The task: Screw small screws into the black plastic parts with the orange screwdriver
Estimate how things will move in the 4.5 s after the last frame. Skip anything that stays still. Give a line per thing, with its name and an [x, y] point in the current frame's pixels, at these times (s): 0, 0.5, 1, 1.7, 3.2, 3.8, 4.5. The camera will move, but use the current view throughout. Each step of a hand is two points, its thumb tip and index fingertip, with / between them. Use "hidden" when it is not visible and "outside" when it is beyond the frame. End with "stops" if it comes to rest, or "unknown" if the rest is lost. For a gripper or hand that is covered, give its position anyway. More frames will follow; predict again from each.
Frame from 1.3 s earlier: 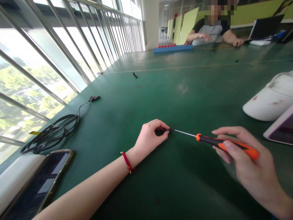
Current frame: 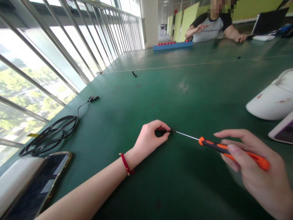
right hand: [223, 145]/[216, 137] [222, 148]/[217, 139] [220, 148]/[219, 138] [217, 148]/[213, 139] [220, 151]/[219, 137] [216, 152]/[212, 142] [218, 153]/[215, 140]

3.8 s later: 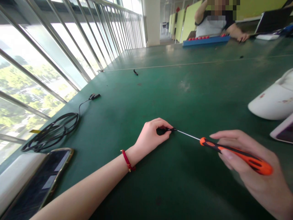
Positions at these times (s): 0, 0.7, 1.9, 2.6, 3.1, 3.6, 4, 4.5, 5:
right hand: [217, 150]/[213, 140] [219, 150]/[216, 138] [217, 150]/[212, 140] [218, 151]/[219, 136] [217, 153]/[215, 137] [218, 152]/[216, 134] [219, 150]/[220, 132] [216, 151]/[215, 136] [217, 152]/[212, 135]

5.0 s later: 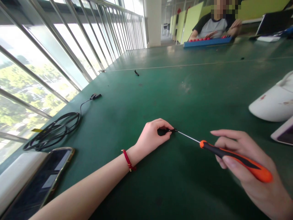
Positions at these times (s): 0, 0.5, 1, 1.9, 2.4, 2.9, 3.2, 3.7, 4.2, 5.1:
right hand: [219, 153]/[213, 135] [215, 154]/[213, 137] [214, 154]/[212, 137] [217, 155]/[215, 136] [215, 156]/[211, 139] [214, 155]/[213, 137] [218, 154]/[217, 137] [219, 153]/[220, 137] [216, 155]/[215, 139] [218, 153]/[217, 141]

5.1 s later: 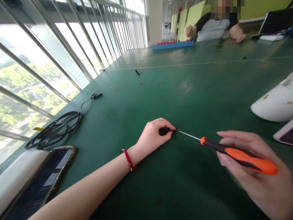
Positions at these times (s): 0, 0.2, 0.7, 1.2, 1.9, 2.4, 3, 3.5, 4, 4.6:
left hand: [171, 132]/[176, 132] [171, 132]/[176, 132] [170, 132]/[175, 132] [170, 133]/[175, 132] [170, 132]/[175, 132] [171, 132]/[176, 132] [171, 132]/[176, 132] [171, 132]/[175, 132] [170, 132]/[175, 132] [168, 130]/[170, 126]
right hand: [220, 153]/[219, 140] [216, 154]/[213, 141] [218, 155]/[213, 144] [216, 155]/[214, 143] [219, 153]/[220, 137] [218, 155]/[219, 138] [218, 156]/[214, 142] [217, 157]/[212, 146] [218, 155]/[215, 145] [217, 152]/[211, 146]

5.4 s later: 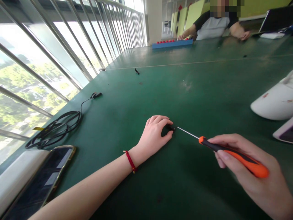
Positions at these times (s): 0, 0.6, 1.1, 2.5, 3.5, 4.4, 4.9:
orange and black screwdriver: [223, 150] [223, 150] [222, 150] [223, 144] [219, 151] [229, 153] [245, 172]
black plastic part: [168, 127] [165, 127] [166, 128] [165, 128] [165, 129] [167, 133] [171, 140]
left hand: [170, 131]/[174, 126] [169, 128]/[169, 127] [171, 129]/[172, 128] [171, 130]/[172, 129] [170, 130]/[172, 129] [172, 135]/[173, 134] [175, 145]/[176, 142]
right hand: [217, 151]/[212, 145] [216, 150]/[210, 145] [216, 150]/[211, 145] [220, 150]/[220, 135] [217, 153]/[215, 136] [229, 149]/[221, 150] [249, 163]/[243, 171]

